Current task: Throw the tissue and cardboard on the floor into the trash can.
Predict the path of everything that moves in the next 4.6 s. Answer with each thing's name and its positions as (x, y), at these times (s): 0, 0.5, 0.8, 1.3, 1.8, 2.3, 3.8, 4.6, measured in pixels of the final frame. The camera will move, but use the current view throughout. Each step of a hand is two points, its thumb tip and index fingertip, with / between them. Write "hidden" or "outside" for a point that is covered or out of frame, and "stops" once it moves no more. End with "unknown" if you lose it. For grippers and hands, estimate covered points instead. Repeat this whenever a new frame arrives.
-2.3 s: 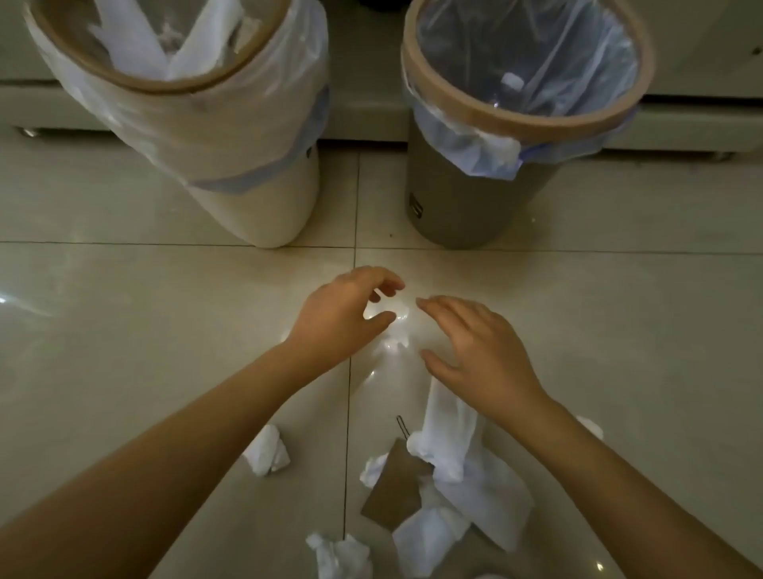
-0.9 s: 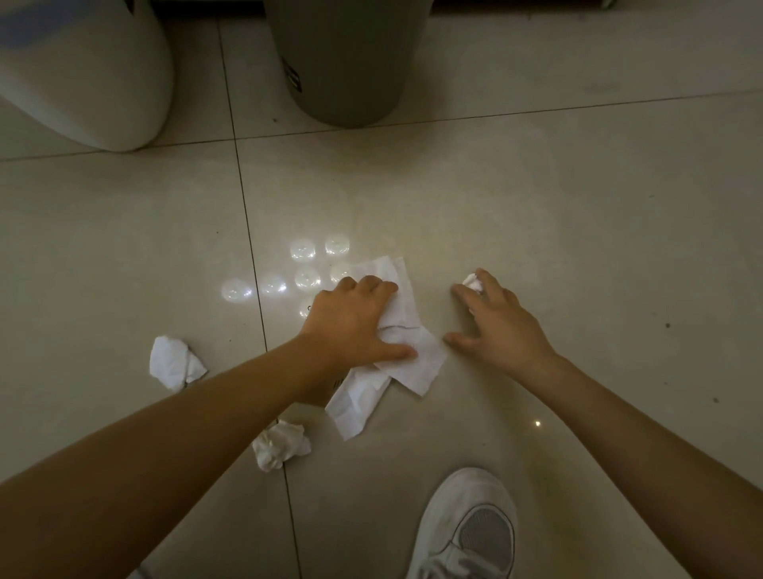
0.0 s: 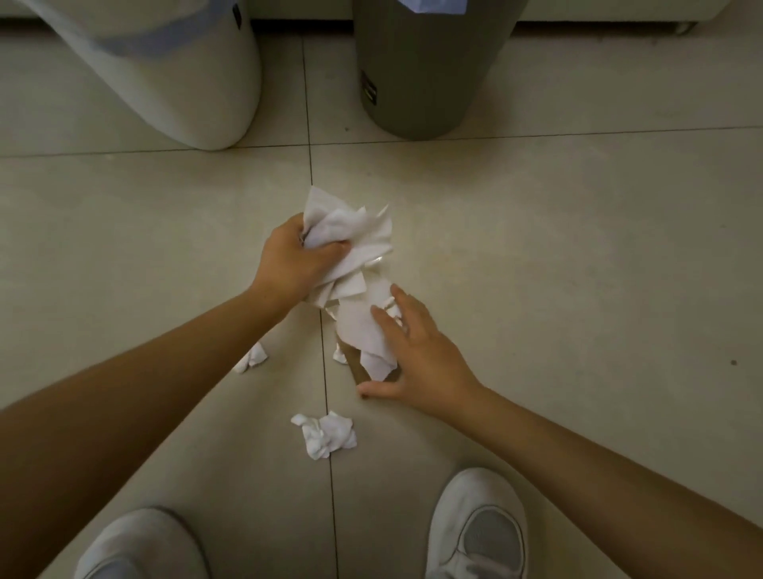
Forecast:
large white tissue: (343, 239) (278, 280) (279, 290) (280, 295) (256, 276) (174, 85) hidden hidden
white tissue bunch: (367, 331) (351, 325) (353, 322) (341, 345) (330, 361) (276, 146) hidden hidden
brown cardboard piece: (355, 365) (355, 365) (355, 365) (354, 387) hidden hidden hidden hidden
left hand: (347, 236)/(334, 224) (280, 276)/(273, 262) (277, 286)/(274, 270) (276, 295)/(272, 280) (244, 289)/(255, 255) (140, 152)/(166, 74) outside (281, 351)/(269, 262)
right hand: (357, 390)/(375, 302) (367, 386)/(353, 300) (356, 346)/(354, 266) (371, 386)/(345, 336) (365, 334)/(350, 346) (309, 164)/(288, 125) outside (319, 349)/(296, 291)

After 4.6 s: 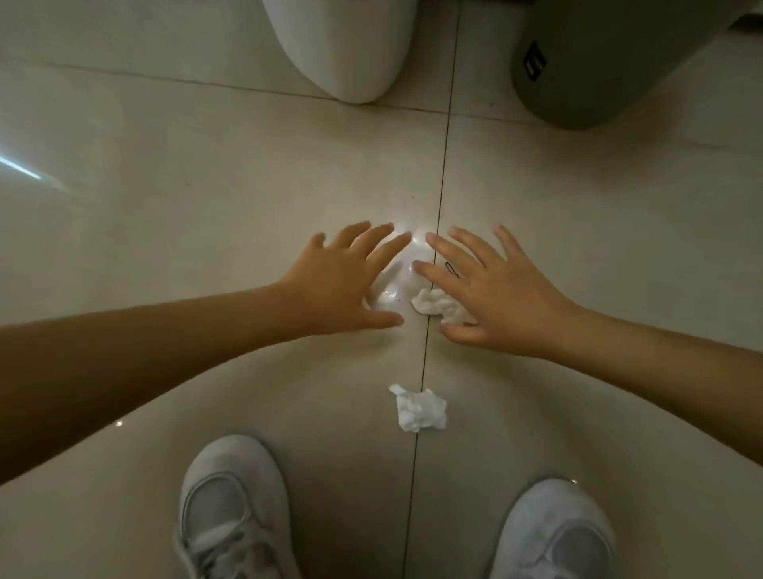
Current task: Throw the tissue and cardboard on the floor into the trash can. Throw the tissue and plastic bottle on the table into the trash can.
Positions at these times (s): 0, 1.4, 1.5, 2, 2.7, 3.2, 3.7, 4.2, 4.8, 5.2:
small crumpled tissue: (439, 306) (416, 255) (417, 252) (397, 263) (356, 128) outside hidden hidden hidden hidden
black hairpin: (452, 270) (452, 270) (452, 270) (402, 250) (328, 249) (328, 249) hidden hidden hidden hidden
left hand: (404, 319)/(405, 227) (344, 254)/(378, 232) (347, 254)/(381, 232) (331, 263)/(368, 243) (304, 135)/(351, 84) outside outside unknown
right hand: (440, 325)/(423, 262) (414, 281)/(430, 223) (402, 274)/(433, 226) (411, 270)/(413, 244) (414, 149)/(389, 150) outside outside unknown

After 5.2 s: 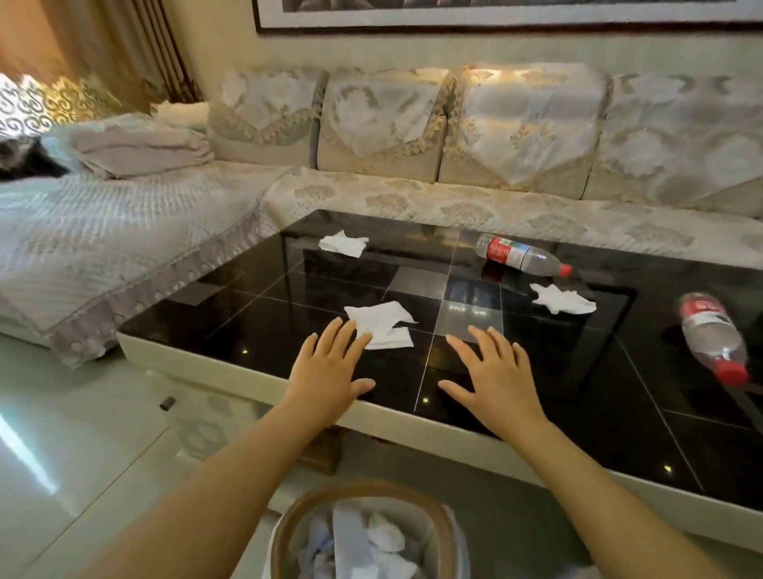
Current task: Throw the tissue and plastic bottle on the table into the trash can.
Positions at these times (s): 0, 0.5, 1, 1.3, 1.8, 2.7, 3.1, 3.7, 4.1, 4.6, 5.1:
folded white tissue: (380, 325) (380, 325) (450, 305) (454, 312) (413, 366) hidden hidden hidden hidden hidden hidden
crumpled white tissue: (563, 300) (563, 300) (563, 300) (530, 296) (444, 359) (392, 535) hidden hidden hidden hidden hidden
white tissue sheet: (343, 244) (343, 244) (343, 244) (343, 244) (343, 244) (343, 244) (343, 244) (343, 244) (343, 244) (337, 242) (385, 264)
left hand: (379, 370)/(368, 318) (446, 323)/(422, 290) (457, 308)/(440, 300) (447, 317)/(445, 308) (398, 382)/(416, 361) (381, 523)/(369, 476) (356, 347)/(337, 316) (339, 283)/(322, 272) (342, 268)/(324, 259) (343, 268)/(324, 258) (395, 267)/(383, 241)
right hand: (441, 376)/(452, 329) (493, 323)/(517, 290) (526, 305)/(551, 282) (521, 304)/(525, 299) (446, 375)/(438, 364) (365, 577)/(361, 564) (354, 373)/(348, 359) (341, 274)/(346, 255) (333, 261)/(334, 254) (337, 248)/(343, 244) (382, 276)/(380, 259)

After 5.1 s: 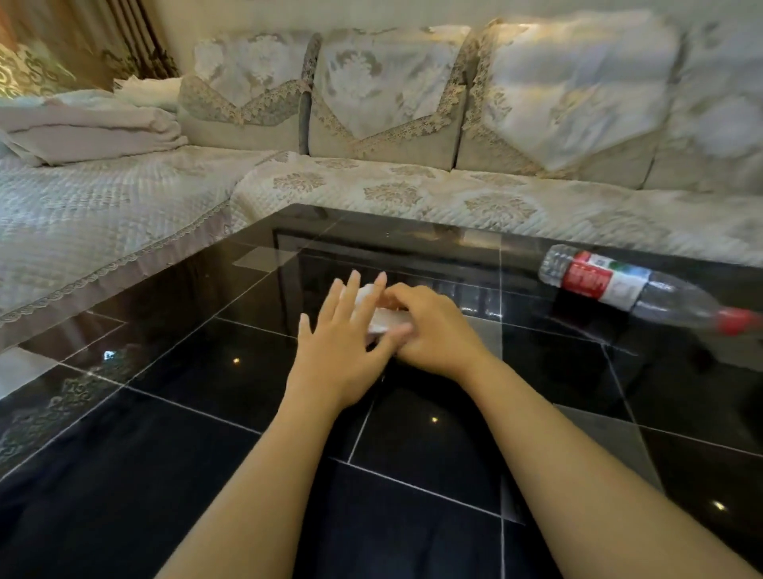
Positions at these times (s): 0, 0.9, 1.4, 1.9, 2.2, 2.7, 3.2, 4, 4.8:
white tissue sheet: (384, 313) (460, 335) (474, 439) hidden hidden hidden hidden hidden hidden
red-capped plastic bottle: (638, 290) (629, 291) (660, 424) hidden hidden hidden hidden hidden hidden
left hand: (404, 323)/(381, 268) (455, 335)/(432, 316) (447, 439)/(436, 414) unknown
right hand: (378, 335)/(376, 299) (563, 296)/(617, 257) (557, 439)/(590, 361) unknown

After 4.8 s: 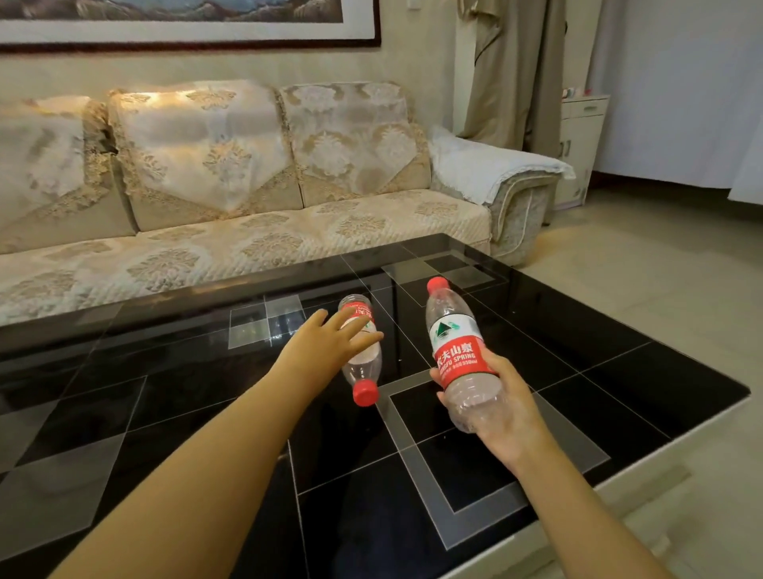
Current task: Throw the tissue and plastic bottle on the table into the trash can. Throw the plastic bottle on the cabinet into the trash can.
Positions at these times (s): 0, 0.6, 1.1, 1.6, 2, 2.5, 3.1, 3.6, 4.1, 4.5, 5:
red-capped plastic bottle: (360, 346) (275, 375) outside outside outside outside outside outside outside outside hidden
red-capped plastic bottle: (459, 355) (449, 362) (382, 576) outside outside outside outside outside outside outside hidden
left hand: (331, 363)/(381, 323) (325, 363)/(285, 314) outside outside outside outside outside outside unknown
right hand: (474, 352)/(459, 356) (450, 376)/(467, 338) outside/(414, 515) outside outside outside outside outside unknown

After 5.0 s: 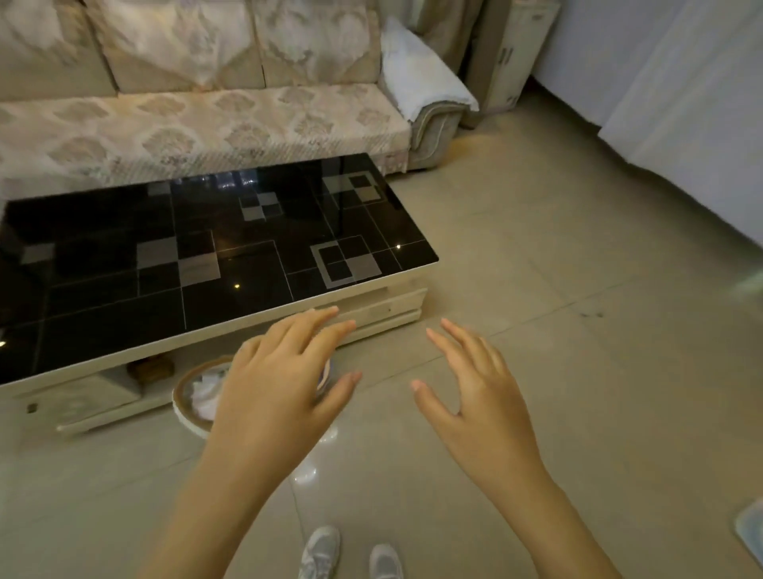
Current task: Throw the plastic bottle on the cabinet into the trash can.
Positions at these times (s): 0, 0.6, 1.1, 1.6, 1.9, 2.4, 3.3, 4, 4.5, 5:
left hand: (359, 372)/(347, 322) (426, 330)/(429, 282) (602, 267)/(592, 246) (677, 204)/(660, 188) (671, 162)/(665, 149) (674, 122)/(671, 108) (653, 58)/(648, 51) (641, 30)/(636, 22) (622, 15)/(614, 12) (599, 2)/outside
right hand: (417, 382)/(423, 322) (542, 369)/(571, 315) (720, 279)/(726, 242) (751, 210)/(756, 186) (748, 166)/(744, 153) (725, 124)/(731, 113) (696, 46)/(694, 43) (670, 19)/(666, 19) (649, 5)/(641, 9) outside

